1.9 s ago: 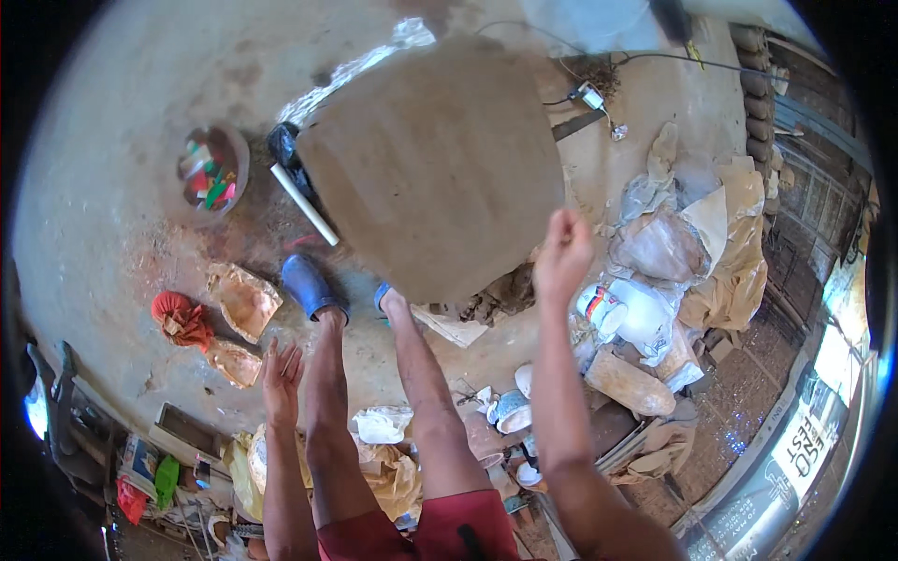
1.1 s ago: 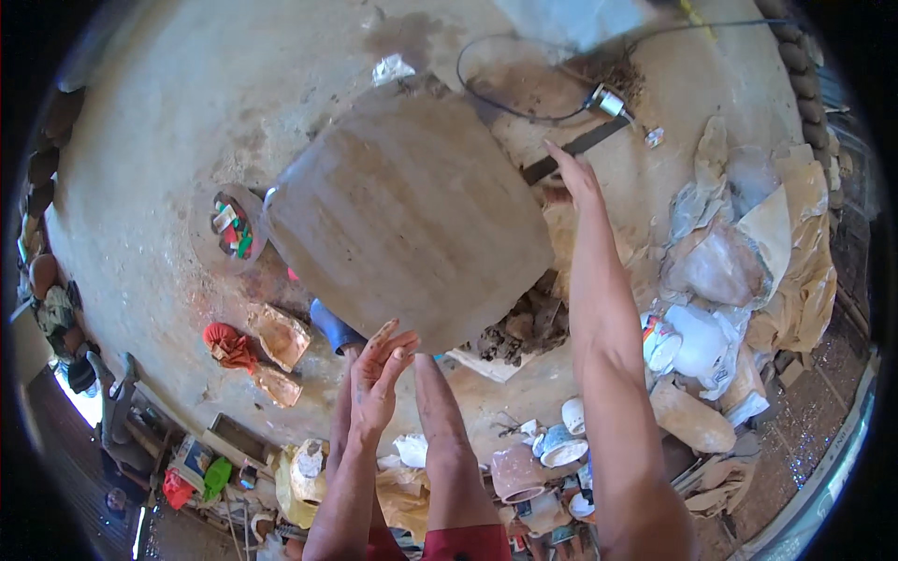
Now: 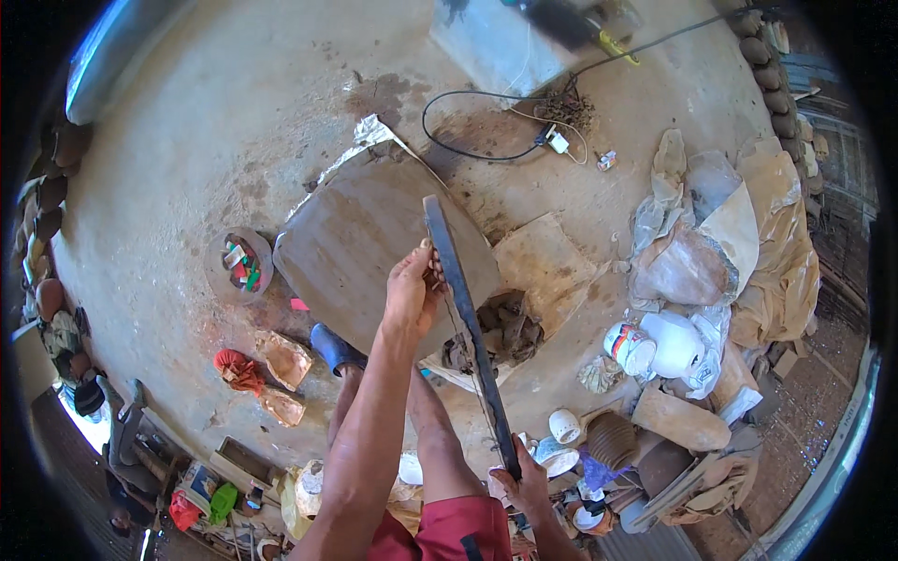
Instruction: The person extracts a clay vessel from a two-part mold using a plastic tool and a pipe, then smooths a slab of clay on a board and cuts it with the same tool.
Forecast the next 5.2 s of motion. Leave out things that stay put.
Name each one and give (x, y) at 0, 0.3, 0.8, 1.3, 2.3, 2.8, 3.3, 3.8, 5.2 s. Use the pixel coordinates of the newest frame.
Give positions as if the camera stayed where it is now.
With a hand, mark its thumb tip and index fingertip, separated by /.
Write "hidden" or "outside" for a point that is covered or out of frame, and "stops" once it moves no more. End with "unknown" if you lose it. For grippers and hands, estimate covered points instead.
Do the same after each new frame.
long dark wooden bar: (471, 334) (527, 244) (380, 235) (316, 233) (316, 226) (334, 220) (342, 220) (369, 239) (443, 370)
left hand: (435, 246)/(442, 253) (520, 388)/(523, 392) (434, 380)/(399, 338) (277, 293)/(264, 277) (280, 298)/(273, 278) (286, 295)/(281, 273) (284, 289)/(280, 270) (303, 305)/(299, 289) (373, 388)/(368, 374)
right hand: (492, 469)/(515, 437) (533, 420)/(542, 397) (527, 368)/(556, 324) (468, 157)/(453, 137) (433, 139)/(408, 134) (454, 142)/(427, 133) (464, 139)/(441, 127) (490, 164)/(469, 149) (553, 353)/(545, 335)

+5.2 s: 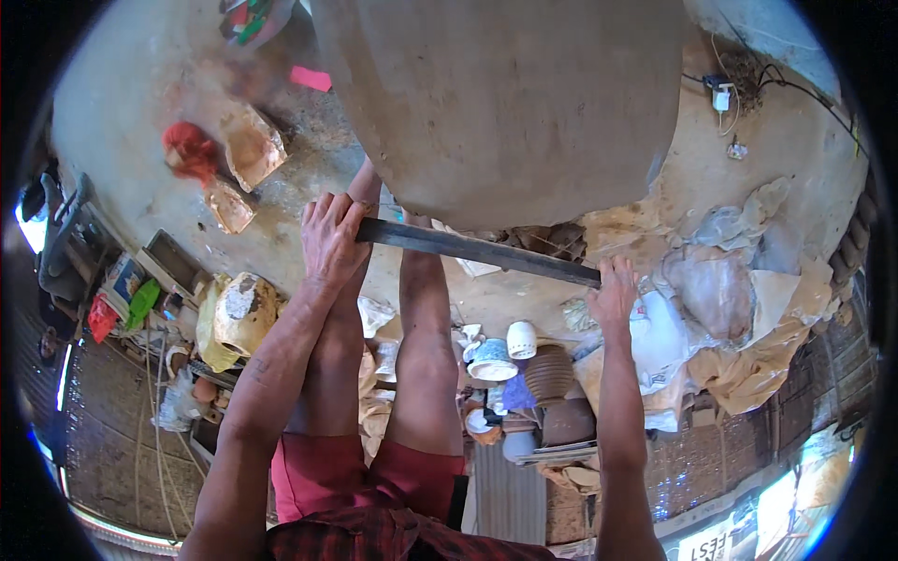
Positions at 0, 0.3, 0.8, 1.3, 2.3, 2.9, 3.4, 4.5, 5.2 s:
long dark wooden bar: (480, 251) (464, 282) (684, 219) (744, 125) hidden (666, 202) stops
pink plastic scraper: (312, 79) (312, 79) (312, 79) (314, 76) (330, 225) (542, 275) (487, 121) outside (546, 49)
left hand: (363, 232)/(366, 211) (353, 250)/(367, 218) (331, 195)/(311, 170) (342, 92)/(314, 79) (331, 254)/(330, 252) (269, 297)/(278, 272) (251, 291)/(276, 276) (298, 304)/(332, 284) (307, 309)/(340, 286)
right hand: (595, 289)/(601, 266) (554, 326)/(563, 311) (595, 327)/(608, 322) (632, 218)/(645, 215) (388, 287)/(412, 245) (531, 261)/(518, 265) (480, 131)/(482, 138) outside (539, 58)/(557, 67)

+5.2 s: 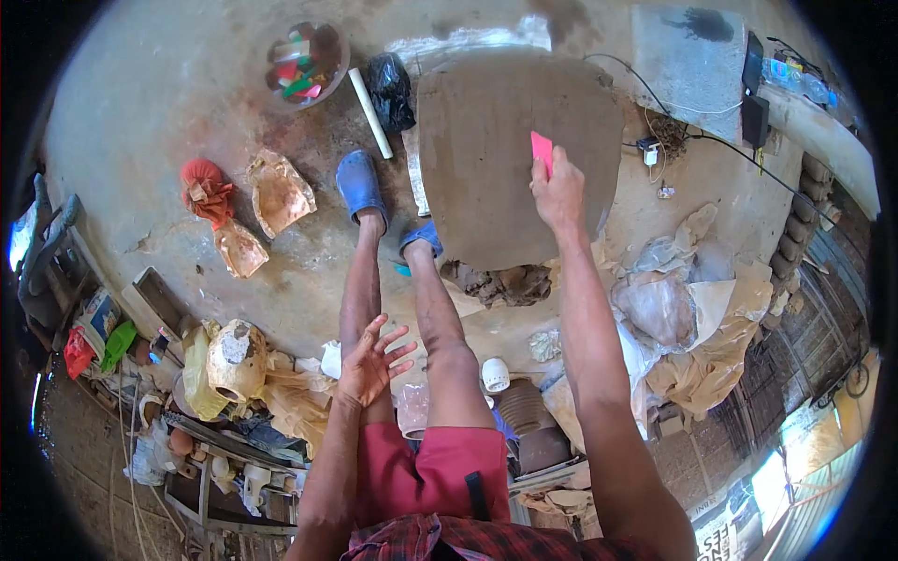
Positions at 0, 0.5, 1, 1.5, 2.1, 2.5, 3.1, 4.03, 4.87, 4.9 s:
pink plastic scraper: (542, 151) (534, 261) (480, 221) (446, 183) (490, 178) (612, 179) (538, 304) (455, 319) stops
left hand: (368, 331)/(384, 316) (368, 332)/(384, 316) (370, 332)/(385, 318) (376, 333)/(392, 316) (387, 332)/(401, 313) (381, 335)/(393, 317) (367, 328)/(371, 314) (336, 307)/(331, 302) (351, 313)/(339, 308) (350, 312)/(338, 308)
right hand: (538, 158)/(546, 162) (532, 265)/(539, 265) (497, 235)/(497, 228) (469, 186)/(463, 182) (515, 184)/(508, 177) (628, 188)/(628, 182) (535, 313)/(541, 307) (452, 329)/(462, 325) stops

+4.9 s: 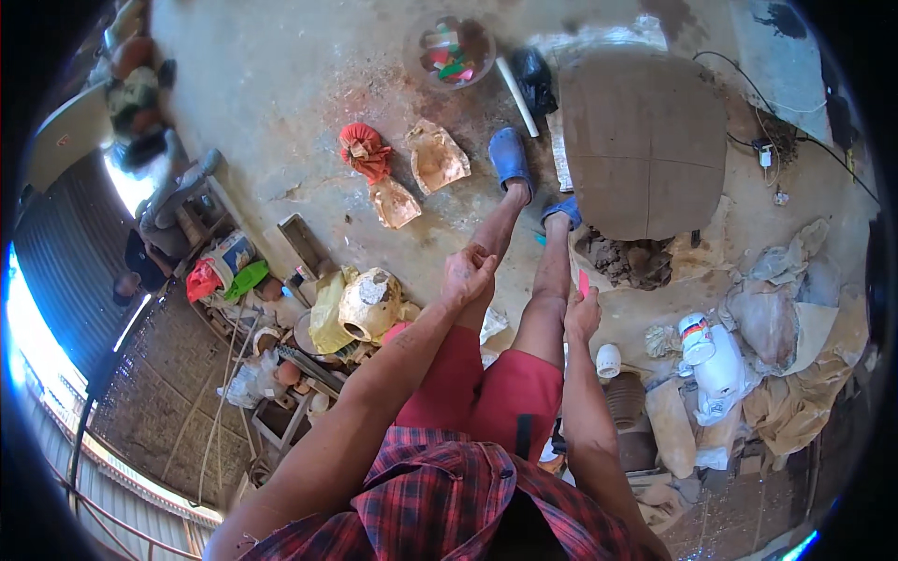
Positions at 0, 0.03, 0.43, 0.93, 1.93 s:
pink plastic scraper: (584, 283) (584, 283) (581, 284) (569, 281) (563, 278)
left hand: (493, 259)/(483, 256) (493, 258)/(483, 255) (491, 255)/(480, 250) (482, 250)/(473, 252) (475, 244)/(467, 244)
right hand: (579, 293)/(587, 292) (579, 292)/(587, 292) (575, 291)/(584, 291) (565, 289)/(573, 291) (559, 284)/(568, 285)

